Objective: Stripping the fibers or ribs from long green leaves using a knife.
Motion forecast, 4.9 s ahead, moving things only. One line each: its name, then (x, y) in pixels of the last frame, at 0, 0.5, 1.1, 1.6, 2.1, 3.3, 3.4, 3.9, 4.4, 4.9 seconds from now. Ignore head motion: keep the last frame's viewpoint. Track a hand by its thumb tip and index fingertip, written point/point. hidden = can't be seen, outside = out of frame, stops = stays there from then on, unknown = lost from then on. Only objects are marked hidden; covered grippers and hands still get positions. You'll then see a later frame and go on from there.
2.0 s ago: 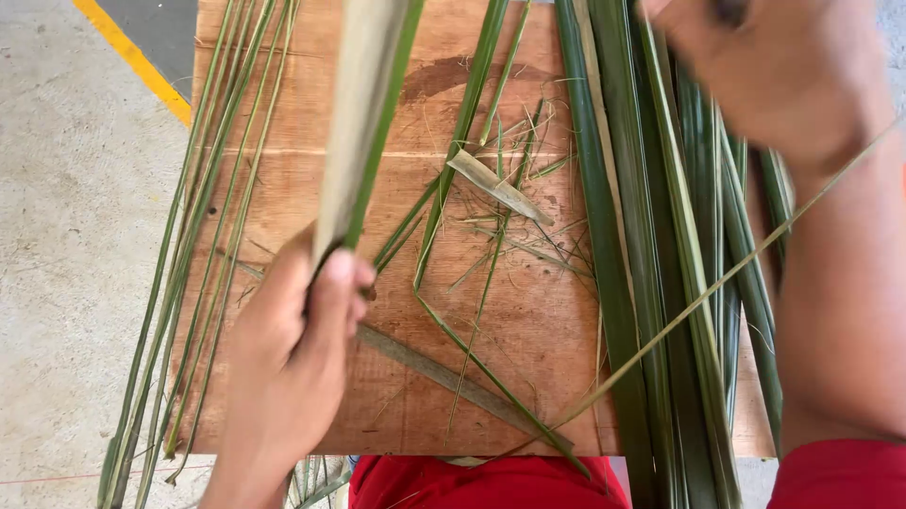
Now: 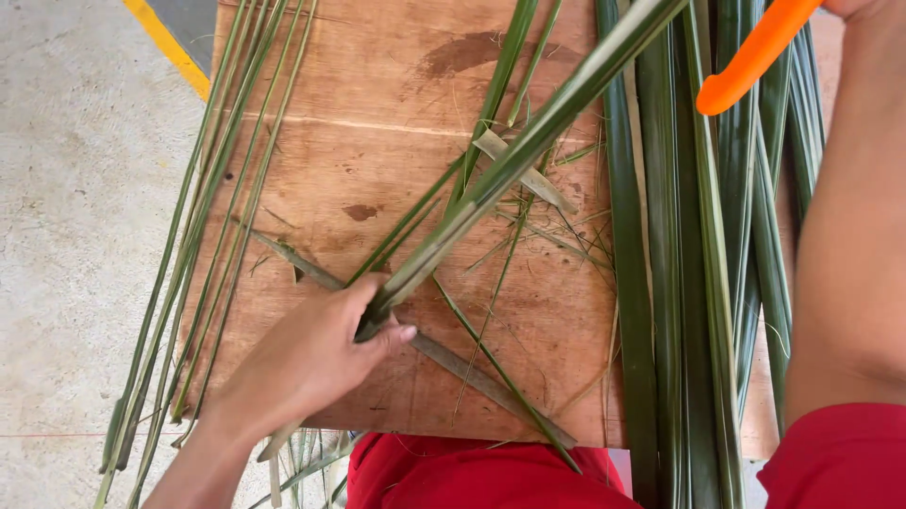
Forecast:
knife with orange handle: hidden (755, 106) (507, 193) (493, 204) (489, 202) (567, 115) (593, 89) (678, 95) (611, 106) (620, 90)
long palm leaf with pale underside: (524, 156) (527, 139) (474, 143) (498, 160) (508, 161) (503, 165) (510, 157) (522, 179) (522, 160) (517, 153)
left hand: (413, 333)/(389, 301) (481, 219)/(488, 233) (473, 200)/(451, 203) (482, 213)/(482, 198) (478, 223)/(481, 205) (450, 244)/(452, 193) (443, 264)/(443, 214) (379, 381)/(371, 353) (490, 245)/(497, 207) (448, 280)/(452, 235)

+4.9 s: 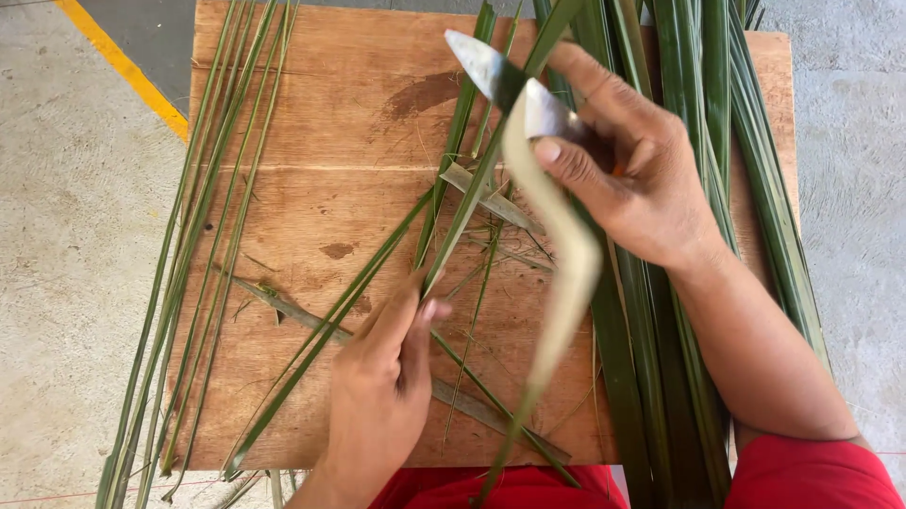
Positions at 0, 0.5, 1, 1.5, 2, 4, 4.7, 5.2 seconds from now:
knife with orange handle: (563, 124) (589, 88) (624, 168) (629, 153) (561, 133) (699, 102) (563, 175) (762, 143)
long palm leaf with pale underside: (474, 191) (481, 199) (486, 213) (485, 216) (477, 215) (236, 258) (492, 190) (523, 192)
left hand: (423, 318)/(422, 273) (401, 383)/(402, 345) (573, 480)/(546, 383) (388, 508)/(403, 471) (457, 352)/(392, 221) (279, 493)/(302, 463) (482, 237)/(505, 236) (435, 304)/(456, 316)
right hand: (537, 154)/(564, 45) (581, 103)/(569, 40) (614, 57)/(592, 16) (613, 37)/(609, 49) (540, 172)/(567, 52) (730, 70)/(696, 42) (563, 118)/(502, 128) unknown

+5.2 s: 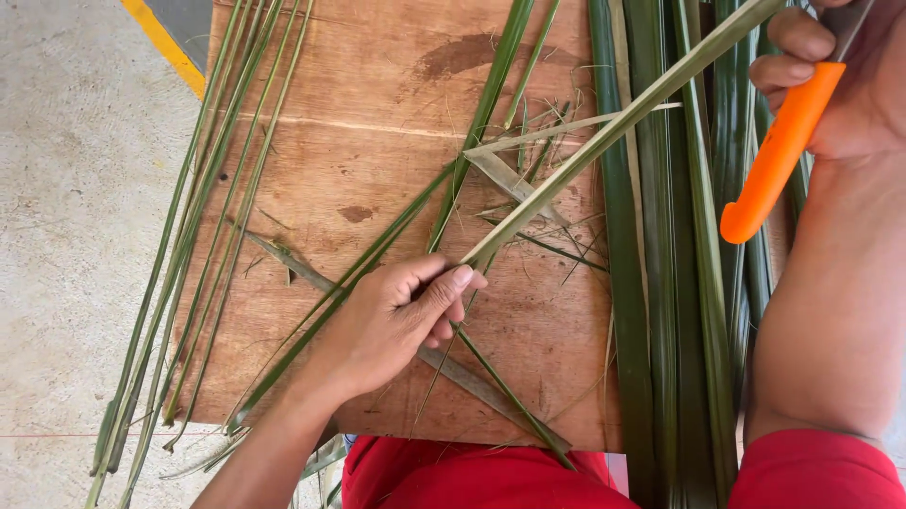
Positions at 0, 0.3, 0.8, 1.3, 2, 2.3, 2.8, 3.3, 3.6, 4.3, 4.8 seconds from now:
knife with orange handle: (815, 148) (865, 146) (585, 154) (498, 161) (506, 181) (533, 194) (549, 167) (510, 188) (509, 182) stops
long palm leaf with pale underside: (566, 173) (629, 180) (512, 91) (490, 101) (485, 104) (497, 104) (513, 106) (494, 105) (500, 102) (505, 111) (483, 130)
left hand: (460, 281)/(477, 295) (439, 328)/(452, 340) (486, 151)/(505, 162) (478, 153)/(482, 150) (483, 165)/(479, 141) (503, 170)/(486, 172) (500, 173)/(500, 188) (486, 167)/(503, 170) (477, 173)/(508, 185) (472, 199)/(489, 203) (421, 276)/(421, 309)

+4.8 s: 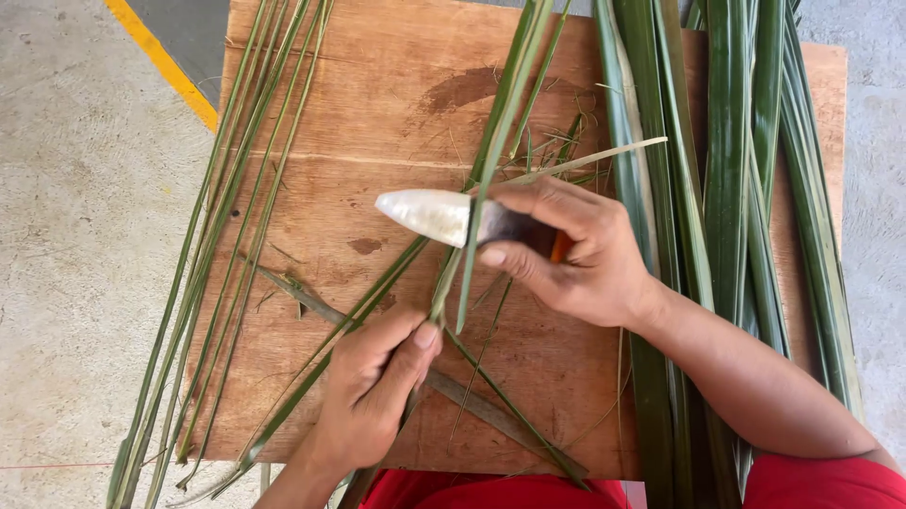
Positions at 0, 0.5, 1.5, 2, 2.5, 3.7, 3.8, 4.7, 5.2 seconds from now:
knife with orange handle: (510, 229) (510, 203) (503, 215) (503, 221) (495, 247) (475, 279) (474, 265) (516, 194) (542, 164)
long palm leaf with pale underside: (481, 184) (469, 220) (453, 224) (471, 220) (458, 197) (468, 197) (468, 204) (471, 235) (480, 229)
left hand: (425, 332)/(426, 363) (377, 453)/(385, 453) (395, 370)/(393, 322) (417, 400)/(412, 348) (405, 319)/(402, 262) (433, 350)/(423, 304) (435, 346)/(422, 299) (399, 406)/(400, 370) (392, 443)/(367, 384)
right hand: (484, 261)/(485, 200) (491, 225)/(503, 135) (477, 254)/(484, 154) (485, 247)/(481, 177) (464, 288)/(472, 174) (454, 311)/(455, 199) (456, 304)/(461, 192) (496, 229)/(516, 111) (520, 197)/(536, 101)

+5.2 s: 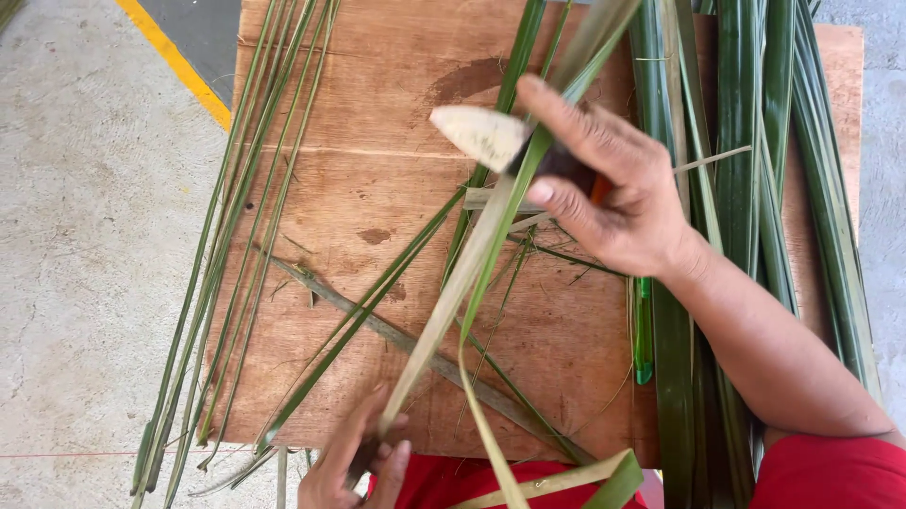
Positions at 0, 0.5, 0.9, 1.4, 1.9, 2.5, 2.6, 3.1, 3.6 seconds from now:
knife with orange handle: (549, 158) (504, 266) (531, 206) (563, 150) (558, 205) (622, 127) (628, 111) (728, 67) (784, 128)
long palm leaf with pale underside: (488, 226) (504, 169) (502, 176) (524, 218) (535, 195) (522, 210) (515, 209) (392, 198) (457, 169)
left hand: (402, 441)/(377, 382) (461, 316)/(489, 295) (447, 338)/(479, 313) (419, 397)/(445, 374) (478, 304)/(509, 282) (402, 409)/(427, 420) (385, 422)/(407, 433) (305, 425)/(336, 417) (416, 291)/(429, 267)
right hand: (528, 192)/(542, 96) (489, 303)/(473, 204) (516, 238)/(550, 97) (550, 187)/(592, 55) (541, 236)/(599, 84) (593, 169)/(671, 2) (600, 153)/outside (724, 22)/outside (686, 151)/(675, 53)

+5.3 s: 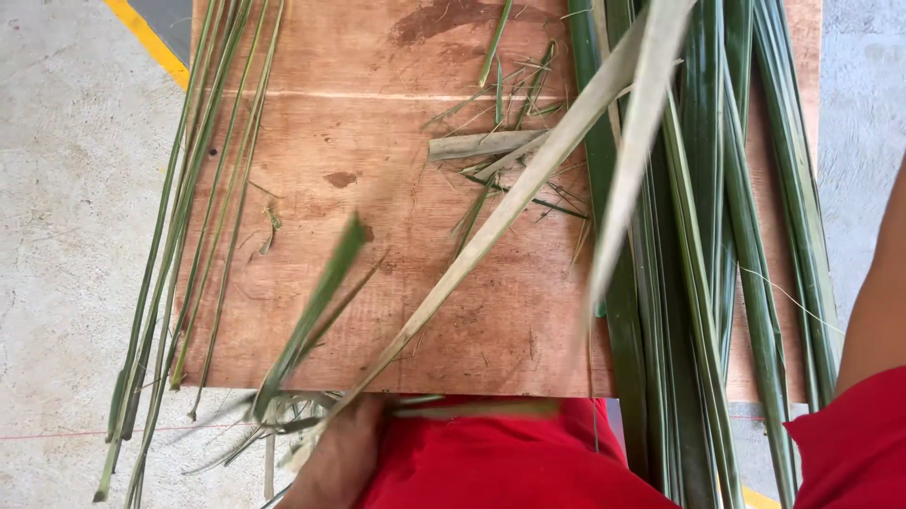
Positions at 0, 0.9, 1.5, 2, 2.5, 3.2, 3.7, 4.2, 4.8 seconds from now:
knife with orange handle: hidden hidden hidden (661, 145) (568, 196) (473, 248) (475, 241) (499, 213) (570, 81)
long palm leaf with pale underside: (524, 191) (575, 214) (619, 234) (507, 156) (484, 188) (480, 189) (479, 189) (480, 186) (482, 193)

